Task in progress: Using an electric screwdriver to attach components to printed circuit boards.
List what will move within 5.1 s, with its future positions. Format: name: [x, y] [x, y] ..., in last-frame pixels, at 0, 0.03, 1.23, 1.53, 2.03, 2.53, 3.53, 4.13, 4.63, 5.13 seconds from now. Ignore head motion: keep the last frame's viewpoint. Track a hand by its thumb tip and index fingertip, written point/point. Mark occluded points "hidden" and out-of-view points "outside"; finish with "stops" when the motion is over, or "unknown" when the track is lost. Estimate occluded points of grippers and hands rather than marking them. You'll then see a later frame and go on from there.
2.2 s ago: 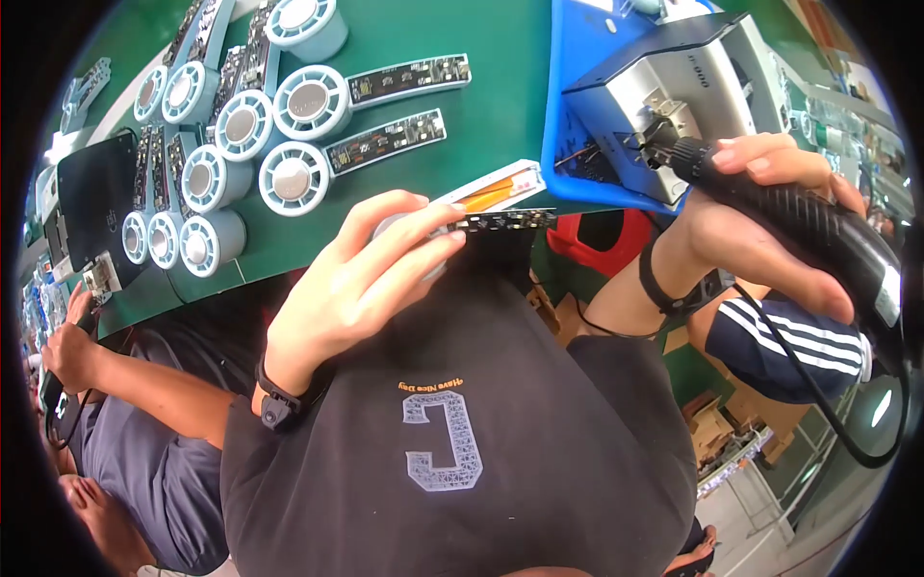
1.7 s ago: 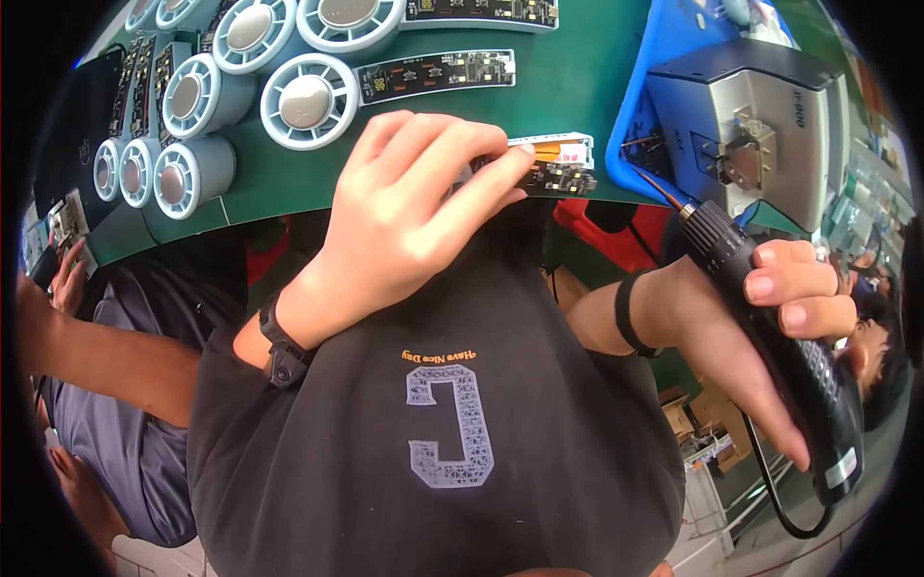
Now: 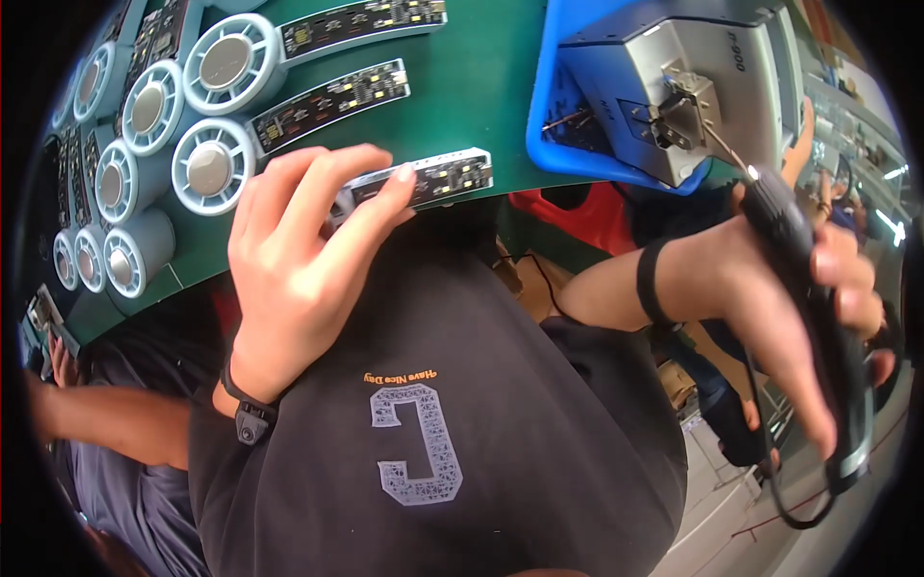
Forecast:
black electric screwdriver: [816, 310] [819, 300] [677, 303] [663, 309] [654, 317] [799, 235] [619, 314] [613, 314] [556, 362] [799, 286]
light blue handheld fan with circuit board: [383, 185] [383, 188] [387, 192] [388, 193] [397, 187] [392, 184] [408, 189] stops
right hand: [804, 444]/[886, 328] [811, 440]/[889, 315] [717, 467]/[775, 274] [679, 493]/[770, 247] [717, 460]/[795, 295] [868, 366]/[903, 263] [670, 525]/[785, 346] [679, 526]/[726, 332] [634, 475]/[543, 332] [794, 442]/[871, 301]

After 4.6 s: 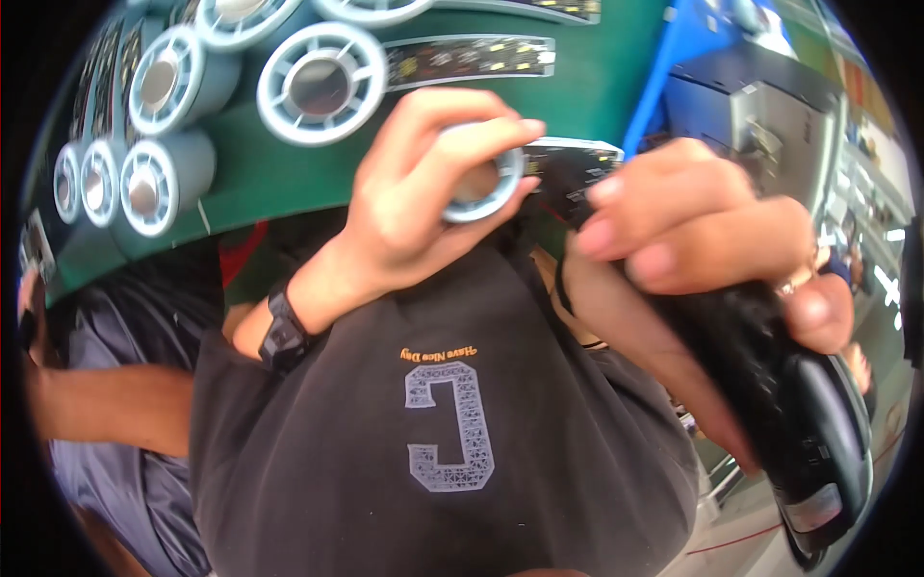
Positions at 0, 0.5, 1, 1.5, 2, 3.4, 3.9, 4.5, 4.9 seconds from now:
black electric screwdriver: [729, 346] [819, 321] [787, 318] [711, 342] [695, 349] [725, 362] [613, 331] [582, 301] [594, 384]
light blue handheld fan with circuit board: [523, 163] [515, 162] [524, 161] [534, 162] [527, 163] [462, 105] [462, 105] [446, 146] [808, 309]
bunch of light blue handheld fans: [397, 43] [397, 43] [397, 43] [397, 43] [397, 43] [397, 43] [397, 43] [407, 18] hidden
left hand: [515, 177]/[542, 128] [506, 173]/[529, 130] [510, 170]/[534, 123] [521, 174]/[547, 130] [514, 179]/[547, 138] [564, 284]/[605, 241] [537, 296]/[561, 296] [534, 297]/[562, 293] [567, 343]/[596, 346]
right hand: [754, 437]/[759, 319] [798, 450]/[871, 344] [812, 443]/[869, 307] [700, 512]/[823, 376] [699, 517]/[830, 347] [752, 459]/[781, 355] [503, 125]/[474, 60] [459, 131]/[428, 94] [785, 194]/[847, 255]

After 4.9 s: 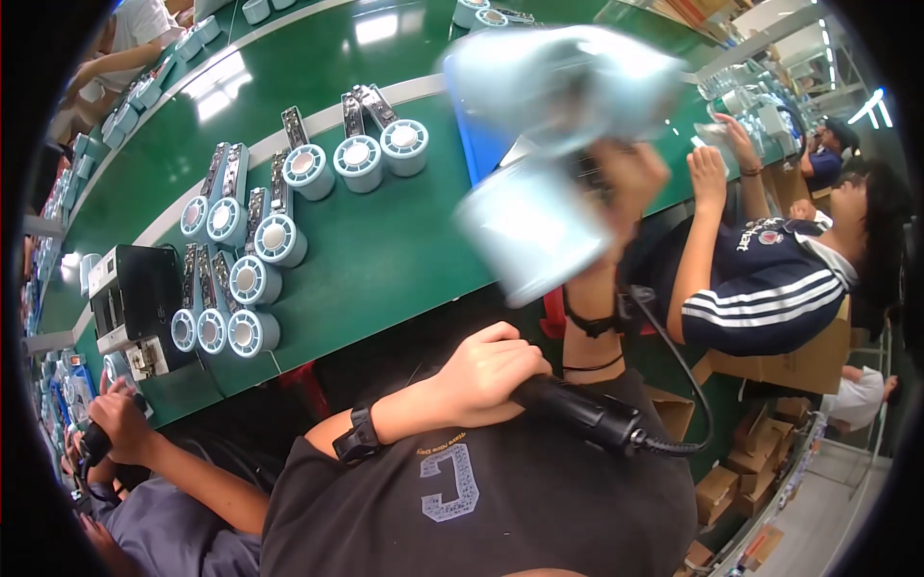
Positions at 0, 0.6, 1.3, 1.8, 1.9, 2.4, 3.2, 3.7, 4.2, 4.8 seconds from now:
black electric screwdriver: [570, 408] [637, 317] [594, 287] [523, 247] [552, 258] [685, 208] [601, 236] [547, 235] [540, 236] [527, 229]
light blue handheld fan with circuit board: hidden [421, 104] [421, 104] [419, 97] [426, 105] [386, 249] [394, 240] [378, 232] [370, 229] [362, 221]
left hand: [533, 389]/[545, 375] [594, 345]/[600, 321] [528, 297]/[532, 265] [456, 152]/[468, 114] [461, 171]/[477, 129] [381, 324]/[400, 286] [424, 274]/[418, 253] stops
right hand: [548, 183]/[583, 160] [635, 133]/[649, 126] [580, 326]/[562, 230] [489, 251]/[499, 189] [535, 268]/[539, 199] [770, 222]/[730, 158] [704, 238]/[643, 169] [616, 247]/[570, 167] [606, 246]/[552, 165] [586, 231]/[518, 169]

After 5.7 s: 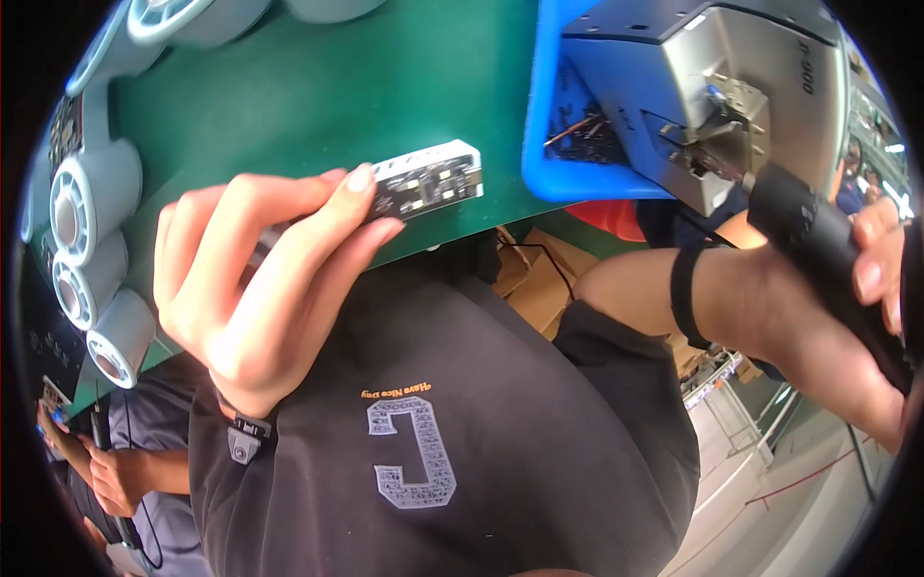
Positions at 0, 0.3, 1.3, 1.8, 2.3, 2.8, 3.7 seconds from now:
black electric screwdriver: [837, 267] [782, 336] [664, 367] [829, 290] [696, 439] [617, 401] [618, 398]
light blue handheld fan with circuit board: [346, 202] [402, 152] [365, 209] [341, 211] [328, 233] [353, 228] [354, 224]
left hand: [355, 220]/[354, 169] [394, 163]/[405, 92] [370, 215]/[369, 172] [366, 226]/[359, 188] [351, 224]/[278, 172] [360, 225]/[298, 183] [359, 221]/[306, 185]

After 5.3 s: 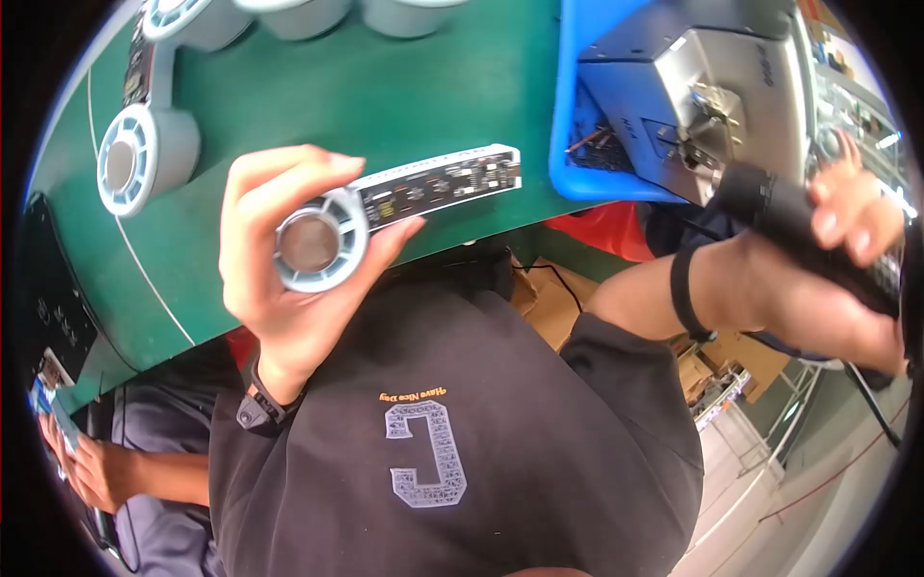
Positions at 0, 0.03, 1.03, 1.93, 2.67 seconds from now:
black electric screwdriver: [816, 238] [799, 243] [511, 364] [691, 394] [803, 256]
light blue handheld fan with circuit board: [368, 209] [360, 210] [358, 213] [228, 131] [223, 139]
light blue handheld fan with circuit board: [414, 12] [414, 12] [414, 12] [414, 12] [357, 179]
left hand: [392, 216]/[338, 159] [392, 216]/[337, 159] [396, 215]/[361, 167] [318, 124]/[303, 72] [359, 227]/[349, 223]

